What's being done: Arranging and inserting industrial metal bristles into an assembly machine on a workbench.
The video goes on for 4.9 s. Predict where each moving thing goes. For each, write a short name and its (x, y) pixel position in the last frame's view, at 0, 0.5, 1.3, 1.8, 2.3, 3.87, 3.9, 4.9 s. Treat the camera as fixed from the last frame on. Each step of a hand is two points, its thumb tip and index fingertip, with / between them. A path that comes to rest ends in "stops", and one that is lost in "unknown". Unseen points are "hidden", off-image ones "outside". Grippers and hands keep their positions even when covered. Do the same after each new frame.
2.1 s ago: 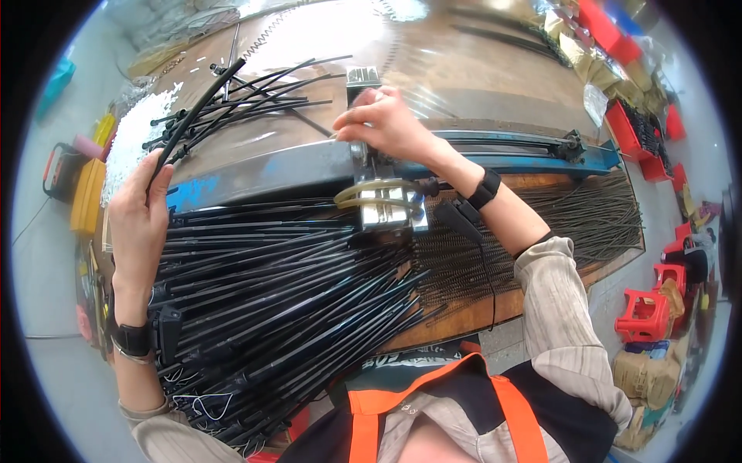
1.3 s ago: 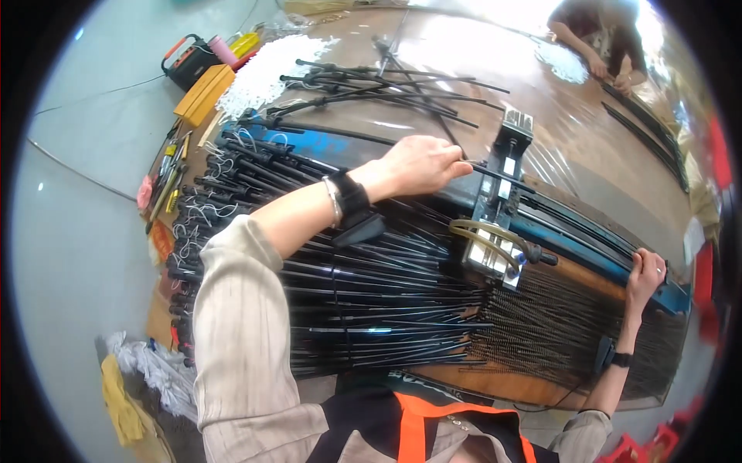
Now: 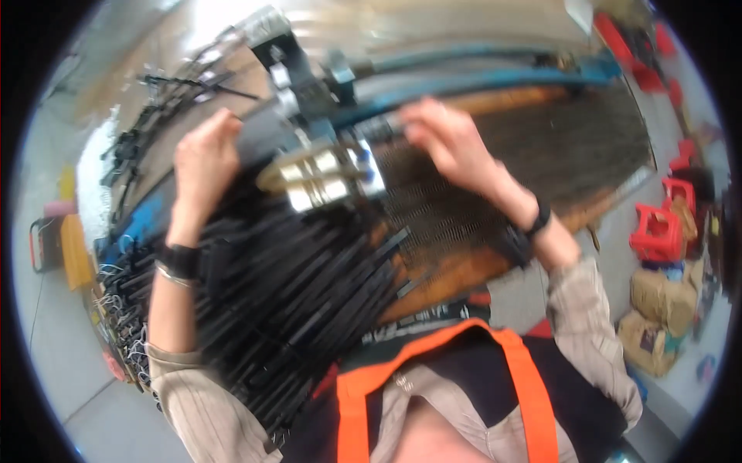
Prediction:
black umbrella shaft: (232, 123) (156, 150) hidden hidden hidden hidden hidden hidden
black umbrella shaft: hidden hidden (265, 293) (310, 194) (404, 109) (280, 167) (268, 155) (109, 193)
long coil spring: hidden hidden (499, 189) (544, 127) (595, 141) (505, 132) (503, 117) outside
left hand: (240, 121)/(233, 124) (192, 151)/(181, 143) (320, 270)/(309, 275) (326, 194)/(343, 171) (423, 114)/(459, 95) (280, 180)/(327, 135) (253, 168)/(291, 121) (109, 215)/(102, 200)
right hand: (405, 127)/(399, 109) (436, 222)/(445, 206) (385, 225)/(387, 215) (464, 158)/(485, 122) (565, 114)/(582, 101) (453, 136)/(460, 113) (468, 121)/(474, 99) (300, 65)/(303, 66)

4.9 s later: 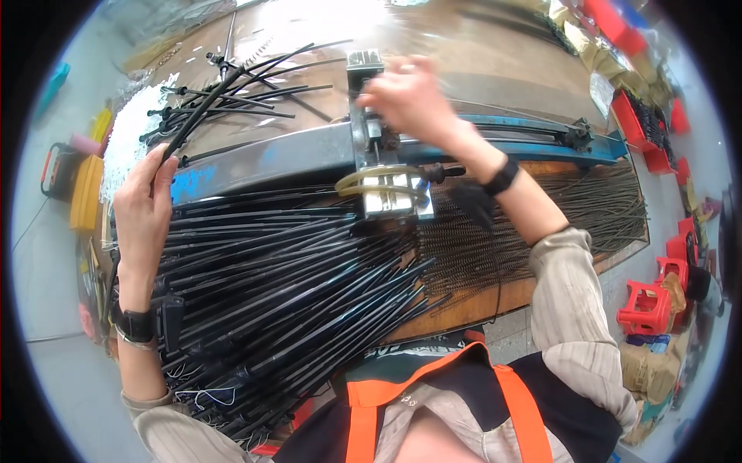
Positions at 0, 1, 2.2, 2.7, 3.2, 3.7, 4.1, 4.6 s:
black umbrella shaft: (176, 141) (316, 133) (310, 111) hidden hidden hidden hidden hidden
black umbrella shaft: hidden hidden hidden hidden (274, 253) (304, 262) (299, 269) (379, 158)
long coil spring: hidden hidden hidden hidden (504, 217) (524, 232) (515, 231) (568, 193)
left hand: (169, 161)/(164, 145) (330, 125)/(320, 125) (323, 116)/(315, 112) (285, 236)/(272, 230) (317, 250)/(315, 238) (372, 263)/(365, 251) (376, 261)/(366, 250) (394, 175)/(427, 152)
right hand: (373, 102)/(374, 104) (547, 124)/(549, 122) (443, 210)/(449, 191) (432, 239)/(447, 227) (419, 239)/(415, 229) (444, 248)/(429, 224) (448, 249)/(435, 226) (511, 197)/(534, 164)

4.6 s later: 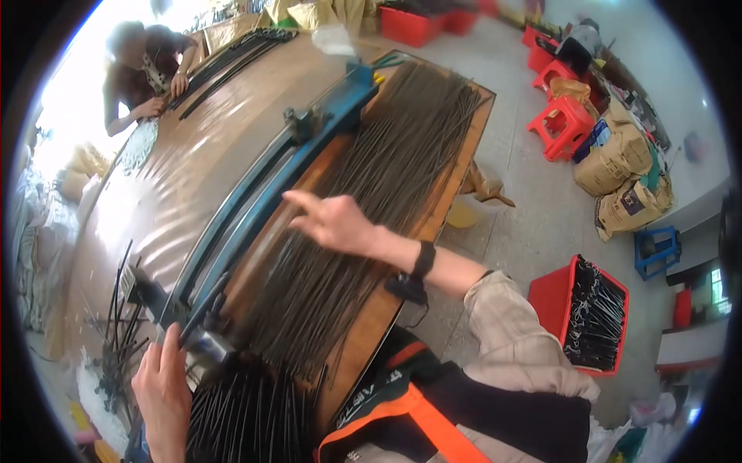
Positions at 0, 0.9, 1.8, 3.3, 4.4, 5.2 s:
black umbrella shaft: (162, 361) (172, 297) (157, 385) (151, 364) (152, 343) (144, 340)
long coil spring: (330, 185) (320, 210) (261, 253) hidden hidden hidden
metal sliding carriage: (301, 124) (301, 124) (301, 124) (276, 134) (301, 123) (301, 123)
left hand: (183, 354)/(179, 325) (185, 297)/(192, 260) (166, 378)/(162, 350) (149, 385)/(143, 376) (157, 335)/(159, 338) (151, 332)/(147, 331)
right hand: (288, 250)/(272, 209) (287, 247)/(273, 208) (242, 291)/(226, 267) (265, 148)/(260, 146) (261, 248)/(246, 242) (264, 315)/(252, 297)

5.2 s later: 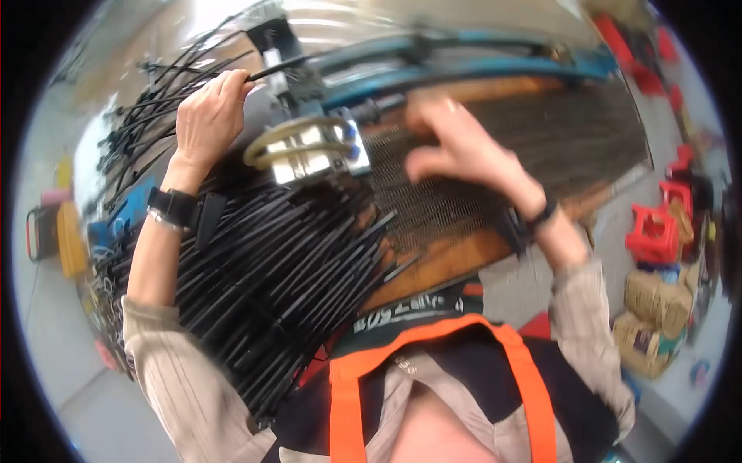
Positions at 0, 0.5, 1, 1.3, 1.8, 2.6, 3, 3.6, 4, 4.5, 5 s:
black umbrella shaft: hidden hidden (226, 241) (245, 239) (263, 230) (401, 82) (376, 56) (269, 56) (237, 106) (105, 100) (105, 192)
long coil spring: hidden hidden (515, 152) (528, 164) (514, 167) (582, 130) (568, 117) (537, 136) (522, 106) outside outside
left hand: (245, 84)/(240, 80) (269, 224)/(258, 215) (267, 230)/(271, 201) (300, 231)/(307, 198) (302, 230)/(322, 197) (421, 89)/(453, 76) (396, 81)/(430, 64) (269, 61)/(311, 29) (253, 112)/(293, 74) (106, 112)/(103, 97) (103, 212)/(96, 195)
right hand: (413, 157)/(415, 130) (405, 182)/(417, 170) (387, 188)/(383, 176) (386, 193)/(377, 178) (391, 198)/(387, 162) (541, 103)/(556, 80) (560, 100)/(564, 101) (510, 126)/(511, 97) (460, 110)/(473, 86) (445, 71)/(443, 64) (257, 54)/(257, 47)

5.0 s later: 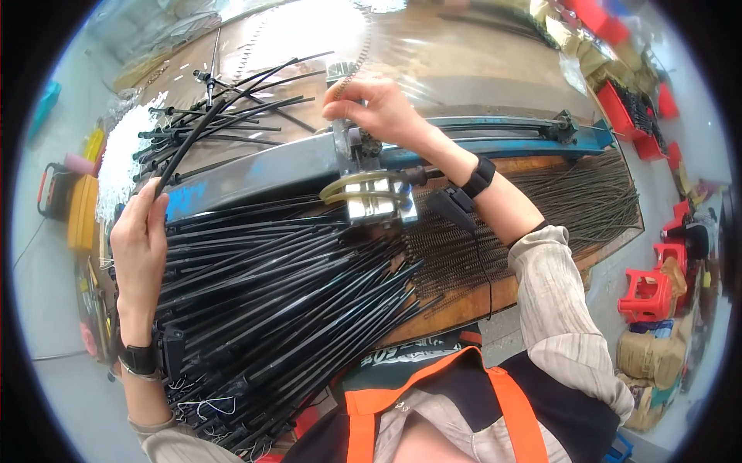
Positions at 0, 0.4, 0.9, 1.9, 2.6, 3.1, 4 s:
black umbrella shaft: (165, 179) (177, 169) (293, 144) (298, 138) (309, 122) hidden hidden
long coil spring: (365, 29) (292, 45) hidden hidden hidden hidden hidden
left hand: (158, 197)/(154, 179) (174, 184)/(171, 167) (297, 149)/(292, 145) (311, 137)/(301, 143) (316, 126)/(312, 119) (289, 260)/(285, 253) (356, 266)/(377, 246)
right hand: (331, 110)/(330, 104) (314, 130)/(320, 127) (531, 120)/(531, 119) (467, 190)/(465, 171) (438, 215)/(442, 196) (423, 241)/(429, 231) (414, 260)/(414, 237)

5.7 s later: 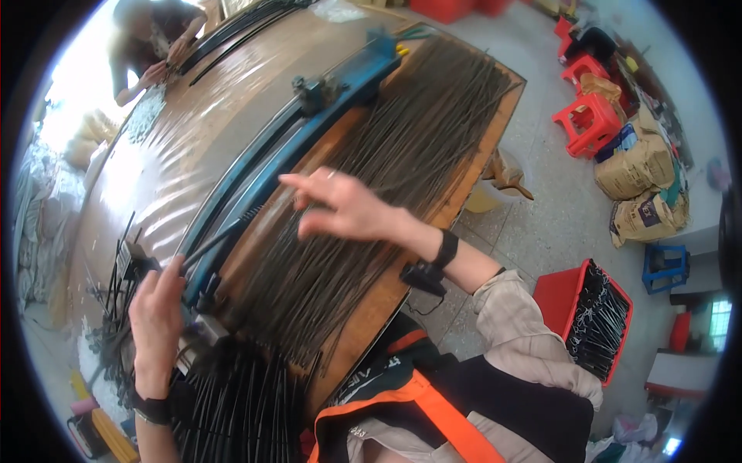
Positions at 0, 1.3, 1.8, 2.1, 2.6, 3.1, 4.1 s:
black umbrella shaft: (162, 284) (113, 403) (150, 333) (162, 301) (156, 314) (150, 320) hidden
long coil spring: (336, 191) (97, 284) hidden hidden hidden hidden hidden
metal sliding carriage: (313, 95) (313, 95) (293, 108) (312, 101) (294, 118) stops
left hand: (185, 285)/(188, 262) (121, 415)/(110, 404) (147, 352)/(141, 344) (157, 312)/(156, 315) (156, 309)/(159, 313) (152, 313)/(153, 317) (196, 389)/(184, 379)
right hand: (292, 208)/(280, 184) (148, 307)/(149, 301) (270, 122)/(269, 122) (288, 114)/(288, 110) (279, 133)/(269, 126) (250, 251)/(235, 242) (265, 312)/(262, 299)

